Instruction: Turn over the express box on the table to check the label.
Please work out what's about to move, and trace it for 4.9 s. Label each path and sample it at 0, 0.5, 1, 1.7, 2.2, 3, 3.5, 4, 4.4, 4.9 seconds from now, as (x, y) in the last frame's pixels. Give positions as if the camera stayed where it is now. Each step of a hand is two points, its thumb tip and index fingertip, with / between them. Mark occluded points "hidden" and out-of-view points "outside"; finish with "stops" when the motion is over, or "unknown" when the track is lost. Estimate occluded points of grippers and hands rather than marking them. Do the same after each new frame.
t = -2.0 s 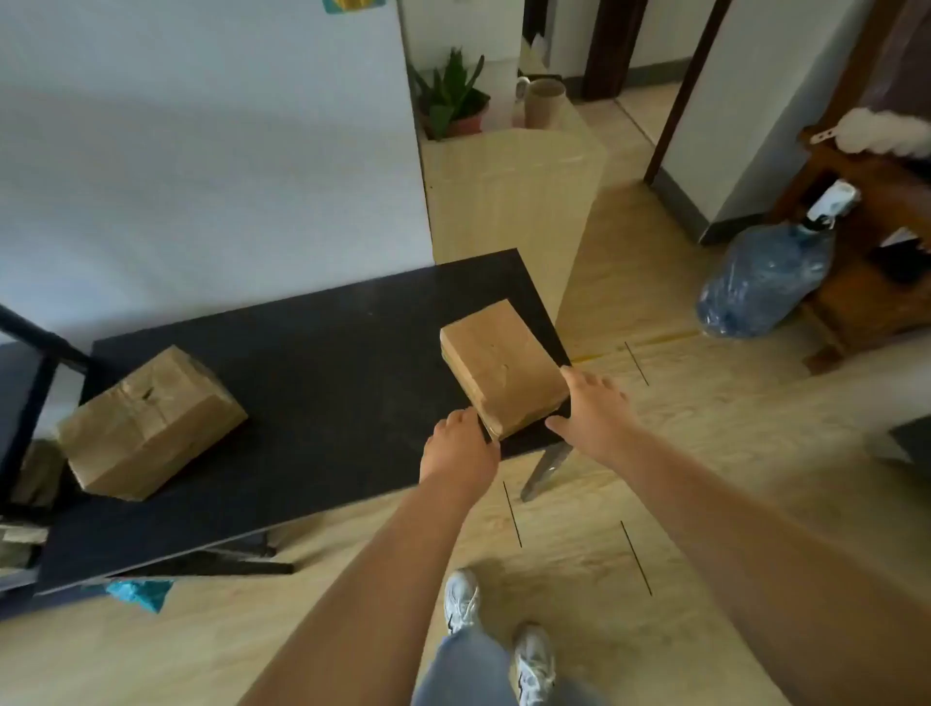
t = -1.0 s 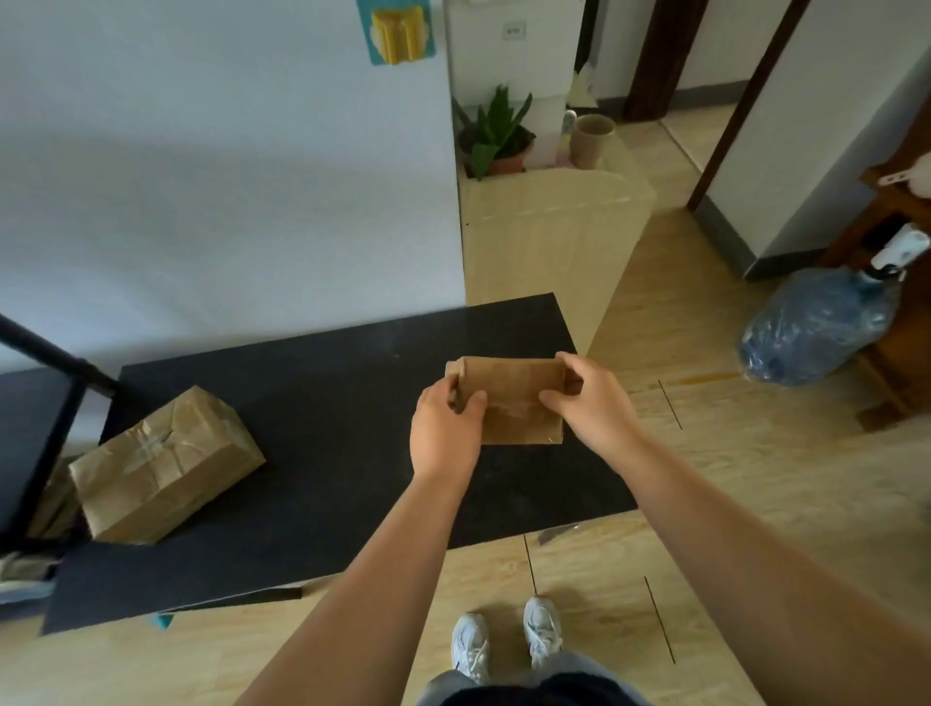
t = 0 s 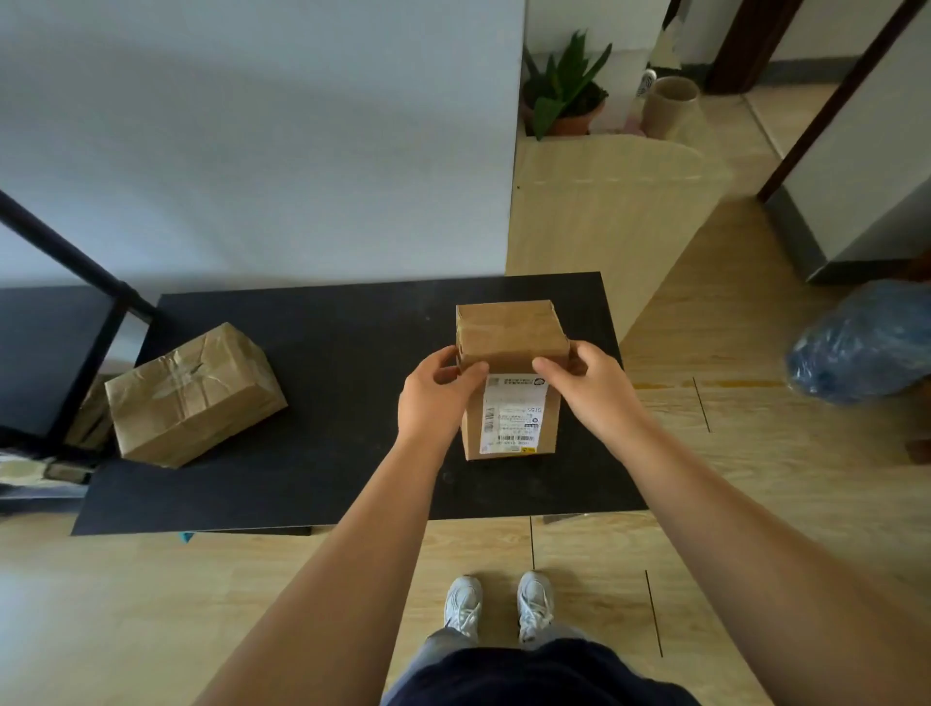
small brown cardboard express box: (511, 378) (515, 406) (516, 406) (519, 393) (516, 396) (526, 423) (522, 429) (505, 365) (512, 339) (522, 351)
left hand: (482, 362)/(457, 345) (479, 404)/(466, 376) (471, 389)/(472, 341) (480, 405)/(463, 400) (467, 393)/(453, 366) (509, 438)/(477, 420) (502, 453)/(478, 435) (481, 374)/(461, 363) (473, 368)/(439, 317) (475, 371)/(460, 338)
right hand: (535, 357)/(551, 345) (531, 400)/(549, 357) (538, 433)/(557, 409) (555, 410)/(588, 404) (561, 397)/(581, 364) (546, 433)/(563, 423) (544, 438)/(555, 434) (547, 383)/(555, 354) (574, 378)/(573, 331) (578, 371)/(576, 345)

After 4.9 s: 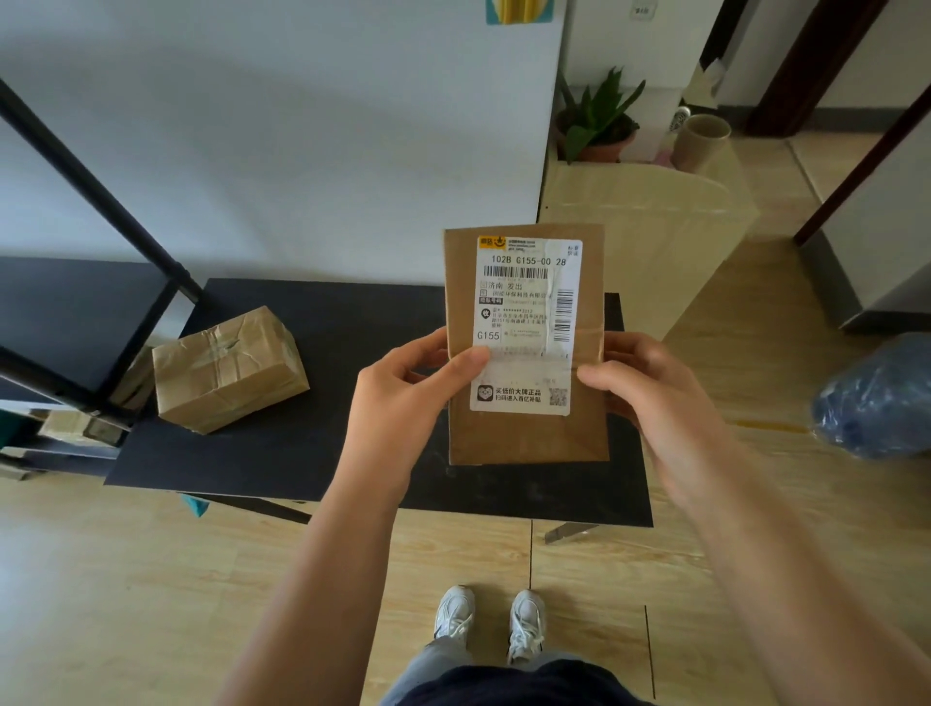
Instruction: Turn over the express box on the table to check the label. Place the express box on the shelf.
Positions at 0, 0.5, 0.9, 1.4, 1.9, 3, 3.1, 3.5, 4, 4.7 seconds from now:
small brown cardboard express box: (525, 344) (413, 407) (27, 568) outside outside outside outside outside outside outside
left hand: (480, 355)/(471, 327) (369, 427)/(365, 404) outside outside outside outside outside outside outside outside
right hand: (575, 366)/(576, 344) (453, 409)/(468, 382) (80, 545)/(114, 509) outside outside outside outside outside outside outside

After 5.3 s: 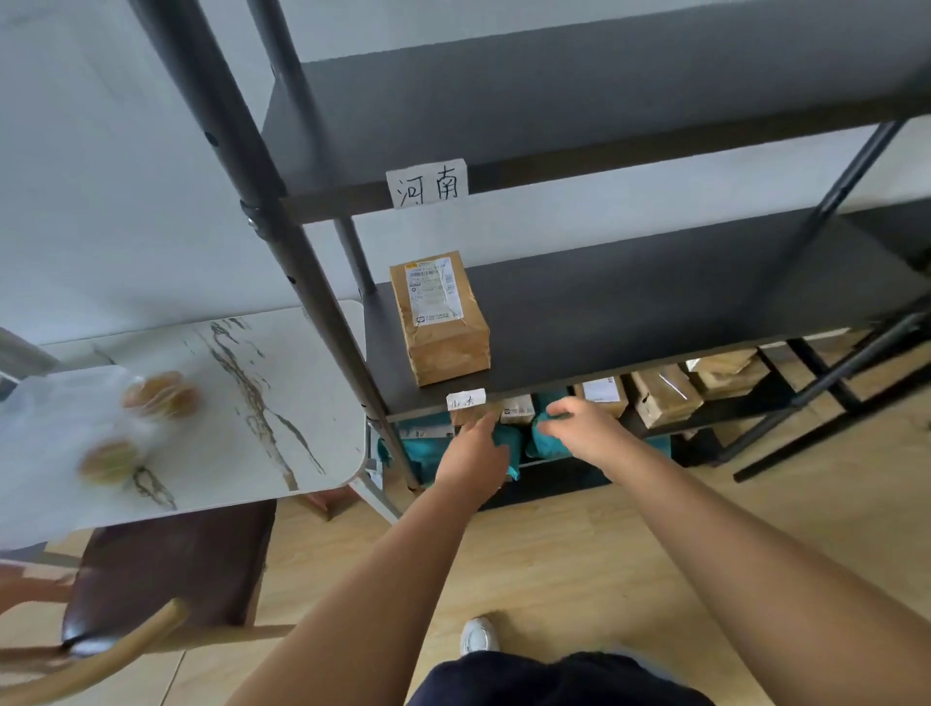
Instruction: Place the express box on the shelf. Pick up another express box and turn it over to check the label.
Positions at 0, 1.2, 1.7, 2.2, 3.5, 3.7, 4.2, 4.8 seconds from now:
left hand: (497, 444)/(495, 407) outside outside outside outside outside outside outside
right hand: (538, 422)/(546, 407) outside outside outside outside outside outside outside

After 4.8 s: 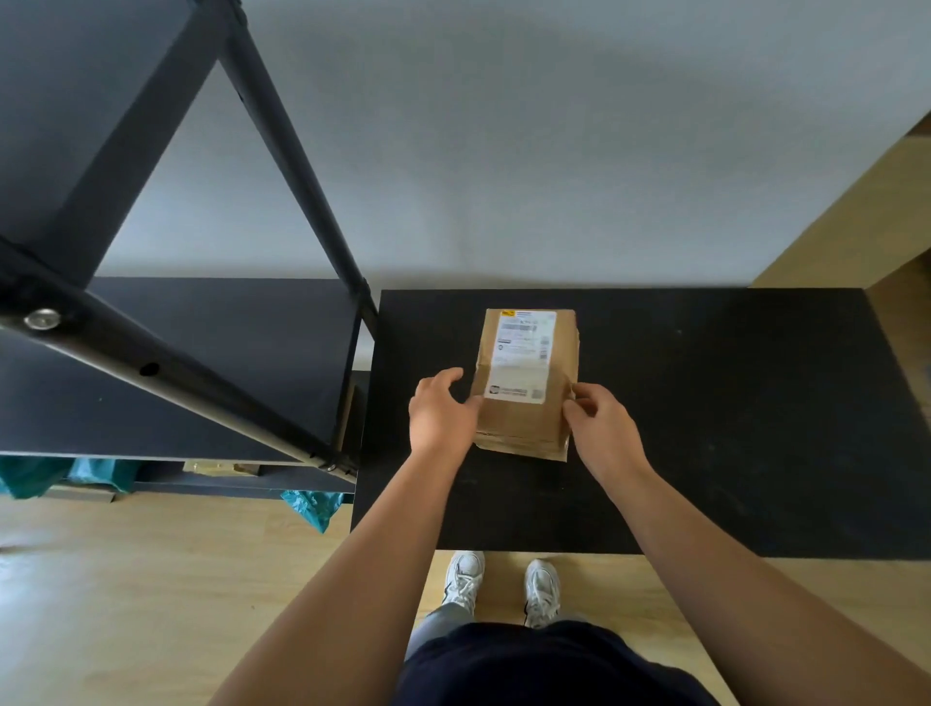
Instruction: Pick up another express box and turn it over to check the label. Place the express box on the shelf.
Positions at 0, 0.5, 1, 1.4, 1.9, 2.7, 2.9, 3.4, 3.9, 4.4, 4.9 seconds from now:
creased, taped cardboard express box: (525, 381) (534, 390) (540, 336) (568, 254) (636, 190) (579, 324) (540, 392) (298, 623) outside outside outside
left hand: (477, 393)/(458, 362) (497, 406)/(468, 378) (502, 323)/(468, 318) (509, 245)/(481, 236) (533, 235)/(498, 182) (556, 344)/(497, 311) (507, 420)/(459, 391) (225, 696)/(220, 649) outside outside outside
right hand: (567, 400)/(573, 383) (564, 413)/(579, 399) (573, 373)/(586, 354) (632, 276)/(626, 249) (734, 251)/(718, 189) (659, 319)/(641, 304) (609, 377)/(595, 367) (336, 620)/(345, 596) outside outside outside

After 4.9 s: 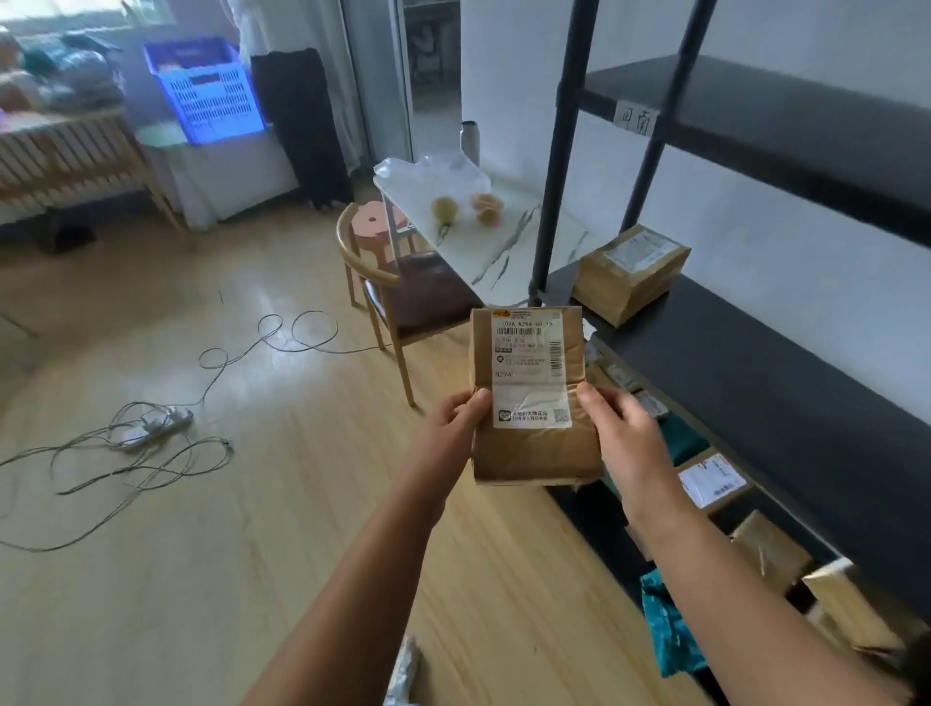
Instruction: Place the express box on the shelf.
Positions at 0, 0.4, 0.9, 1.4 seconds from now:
creased, taped cardboard express box: (534, 395) (529, 234) (661, 19) (690, 4)
left hand: (487, 385)/(490, 393) (479, 217)/(490, 233) (618, 38)/(615, 33) outside
right hand: (583, 382)/(576, 388) (569, 234)/(578, 242) (710, 6)/(715, 28) outside/(729, 4)

